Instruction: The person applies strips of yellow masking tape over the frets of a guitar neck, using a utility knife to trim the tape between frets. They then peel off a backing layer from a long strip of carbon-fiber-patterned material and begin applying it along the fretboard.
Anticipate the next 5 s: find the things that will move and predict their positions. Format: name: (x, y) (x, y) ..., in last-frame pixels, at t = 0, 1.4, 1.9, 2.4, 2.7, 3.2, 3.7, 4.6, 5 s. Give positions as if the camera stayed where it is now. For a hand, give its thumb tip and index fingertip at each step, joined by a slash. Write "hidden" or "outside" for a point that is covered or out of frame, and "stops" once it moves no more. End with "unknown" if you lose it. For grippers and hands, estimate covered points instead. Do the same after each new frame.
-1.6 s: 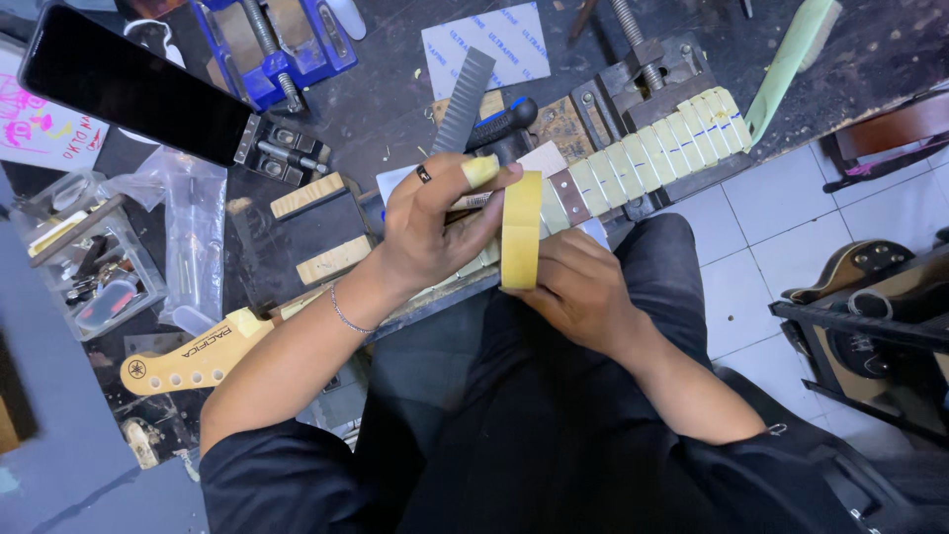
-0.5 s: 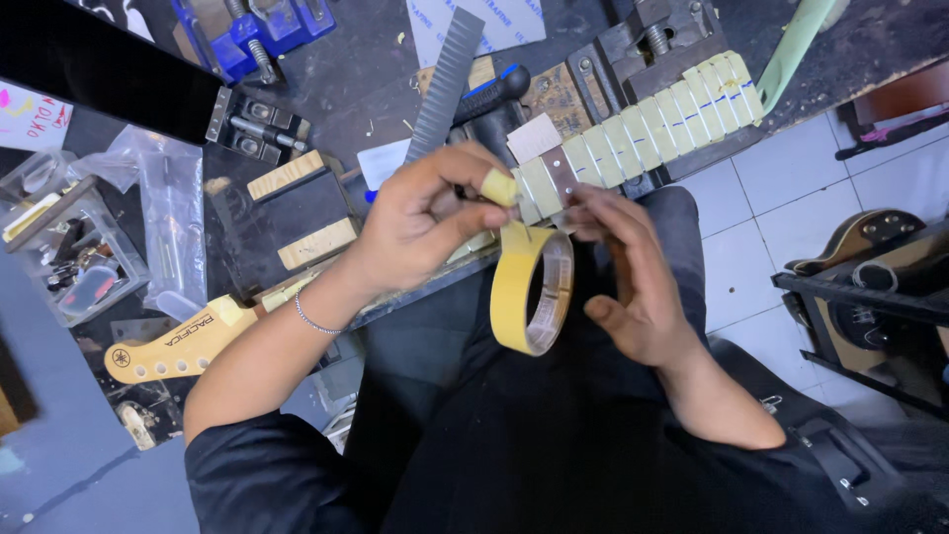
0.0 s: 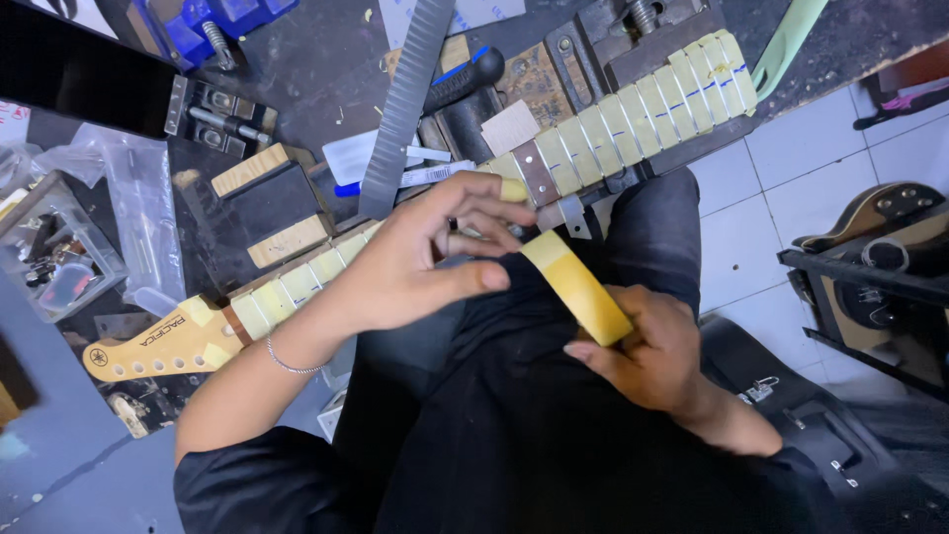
left hand: (503, 282)/(513, 195) (548, 115)/(517, 73) (551, 115)/(520, 73) (539, 115)/(517, 78) stops
right hand: (573, 348)/(598, 300) (604, 298)/(584, 328) (600, 295)/(579, 323) (599, 293)/(575, 322) (607, 312)/(589, 338) (605, 303)/(586, 333) stops

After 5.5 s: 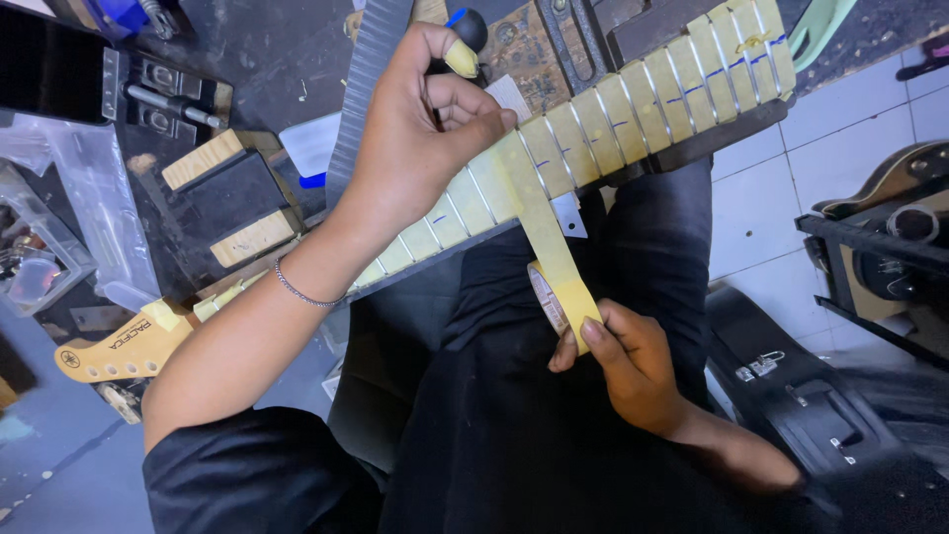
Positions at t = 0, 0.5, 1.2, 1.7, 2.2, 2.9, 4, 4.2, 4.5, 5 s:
roll of yellow masking tape: (562, 306) (562, 305) (567, 306) (568, 308) (587, 323) (577, 316) stops
left hand: (518, 114)/(469, 77) (522, 117)/(479, 74) (521, 153)/(511, 93) (515, 140)/(518, 108) (517, 147)/(520, 112) (519, 146)/(516, 102) (539, 209)/(530, 105) (524, 162)/(514, 102) (508, 125)/(509, 82) (517, 121)/(502, 77)

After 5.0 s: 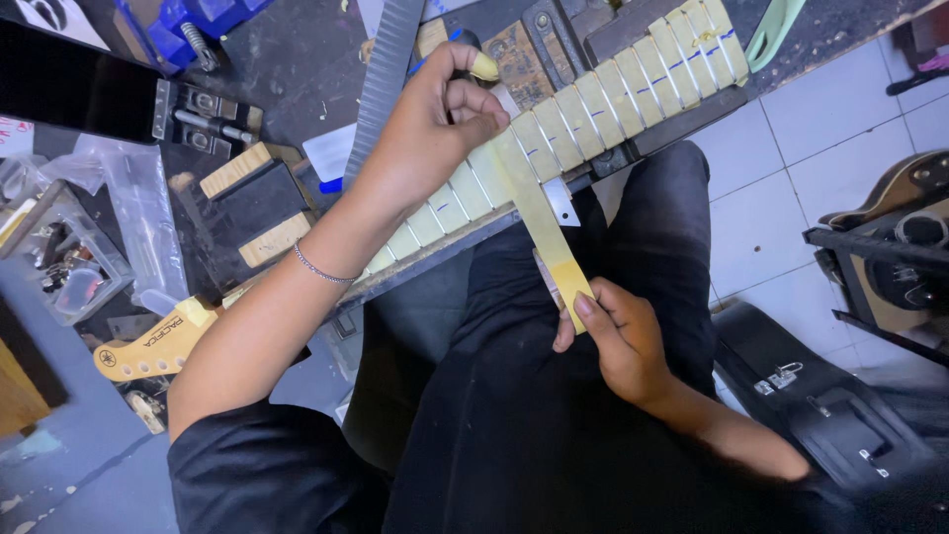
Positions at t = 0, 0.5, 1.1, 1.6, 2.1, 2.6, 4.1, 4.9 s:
roll of yellow masking tape: (565, 288) (570, 293) (572, 294) (581, 295) (568, 305) (563, 315) (531, 323) (658, 321)
steel utility knife blade: (560, 203) (560, 203) (560, 203) (560, 203) (560, 203) (581, 195) (534, 237) (702, 216)
left hand: (508, 117)/(493, 79) (504, 133)/(503, 71) (537, 189)/(519, 66) (544, 275)/(566, 247) (551, 273)/(563, 259) (555, 269)/(564, 258) (544, 270)/(549, 262) (628, 267)/(628, 258)
right hand: (580, 298)/(561, 325) (577, 300)/(560, 327) (577, 302)/(560, 328) (586, 303)/(573, 328) (619, 262)/(594, 286) (591, 212)/(608, 181) (549, 205)/(538, 211) (766, 251)/(760, 232)

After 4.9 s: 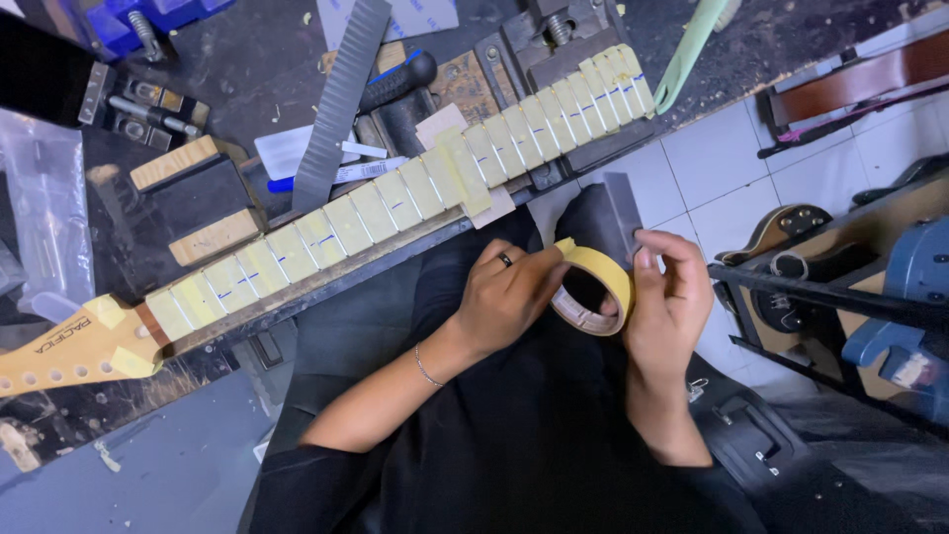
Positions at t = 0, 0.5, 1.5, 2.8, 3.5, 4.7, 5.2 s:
roll of yellow masking tape: (592, 291) outside (787, 8) hidden hidden hidden hidden
steel utility knife blade: (624, 212) (539, 221) (366, 238) (359, 70) (401, 112) (460, 159) (450, 148)
left hand: (564, 262)/(564, 254) (512, 267)/(520, 248) (385, 257)/(318, 190) (370, 78)/(346, 29) (415, 130)/(392, 62) (423, 138)/(415, 87) (424, 139)/(416, 88)
right hand: (673, 246)/(668, 231) outside (498, 193)/(503, 151) (445, 145)/(451, 100) (462, 185)/(455, 82) (483, 216)/(480, 168) (483, 206)/(471, 160)

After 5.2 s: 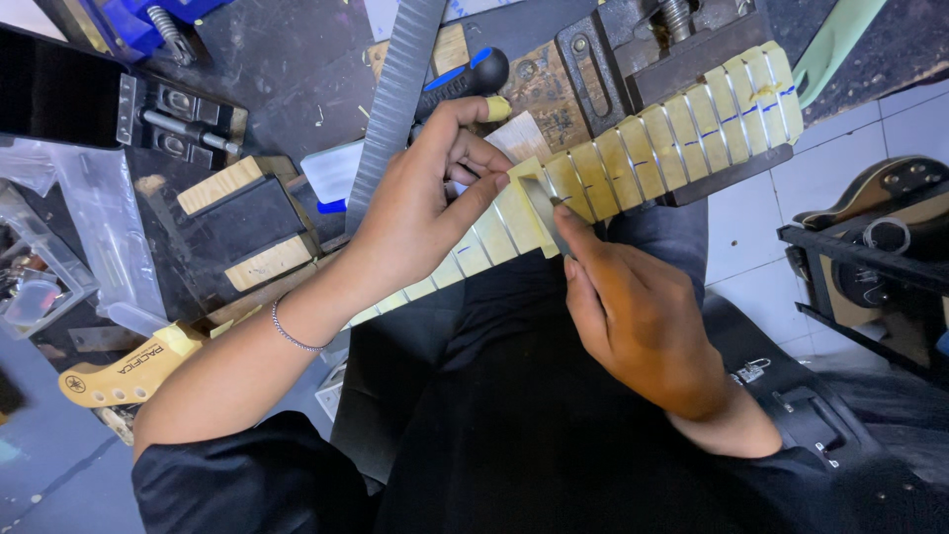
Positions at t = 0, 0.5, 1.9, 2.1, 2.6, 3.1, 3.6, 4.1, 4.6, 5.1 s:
steel utility knife blade: (546, 218) (571, 256) (576, 277) (582, 272) (577, 275) (600, 285) (622, 295) (647, 283) (659, 276) (748, 247)
narrow strip of yellow masking tape: hidden hidden (533, 213) (531, 213) (532, 216) (532, 214) (539, 215) (536, 205) (503, 156) (441, 45)
left hand: (504, 178)/(497, 117) (507, 176)/(496, 114) (550, 265)/(563, 270) (549, 265)/(562, 273) (551, 267)/(564, 280) (546, 270)/(558, 311) (554, 255)/(551, 249) (568, 270)/(551, 239) (483, 107)/(462, 72) (402, 42)/(401, 26)
right hand: (574, 264)/(565, 216) (599, 308)/(586, 257) (608, 338)/(589, 288) (613, 335)/(599, 286) (608, 329)/(594, 281) (612, 344)/(584, 293) (657, 343)/(642, 289) (673, 331)/(658, 276) (688, 325)/(661, 287) (769, 294)/(762, 246)

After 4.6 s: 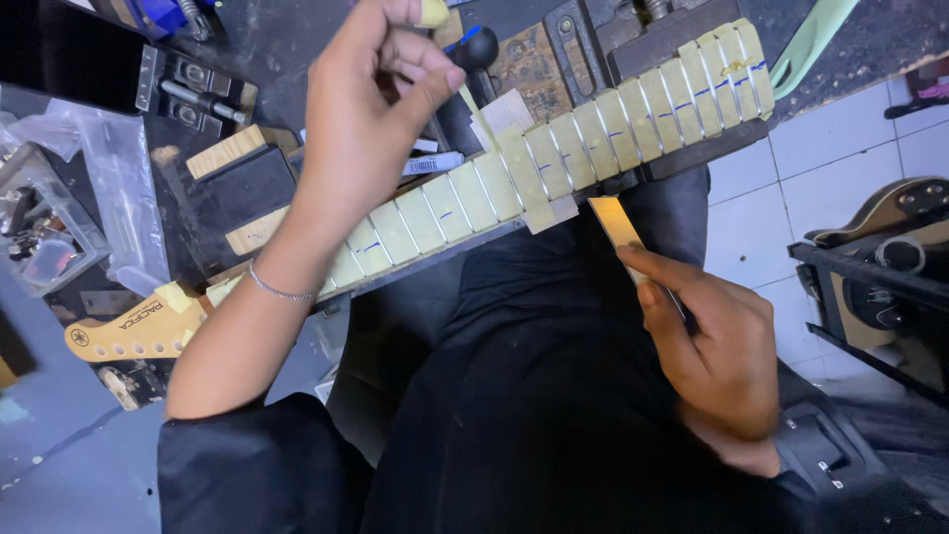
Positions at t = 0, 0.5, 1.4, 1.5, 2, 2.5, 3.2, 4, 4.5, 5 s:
steel utility knife blade: (623, 237) (714, 215) (914, 15) (911, 14) (882, 54) (882, 54) hidden hidden hidden hidden
narrow strip of yellow masking tape: (476, 116) (416, 3) (511, 116) (502, 114) (463, 110) (413, 255) (442, 307) (409, 345) (404, 344) (381, 265)
left hand: (458, 68)/(436, 29) outside (477, 120)/(471, 59) (466, 122)/(465, 60) (433, 127)/(438, 73) (411, 278)/(397, 233) (451, 352)/(415, 311) (396, 372)/(390, 340) (386, 373)/(389, 363) (364, 247)/(366, 213)
right hand: (651, 287)/(628, 252) (734, 262)/(730, 219) (898, 38)/(947, 5) (890, 45)/outside (517, 211)/(510, 174) (469, 304)/(456, 292) (441, 317)/(430, 309) (414, 346)/(423, 341) (416, 340)/(436, 343) (402, 282)/(404, 293)

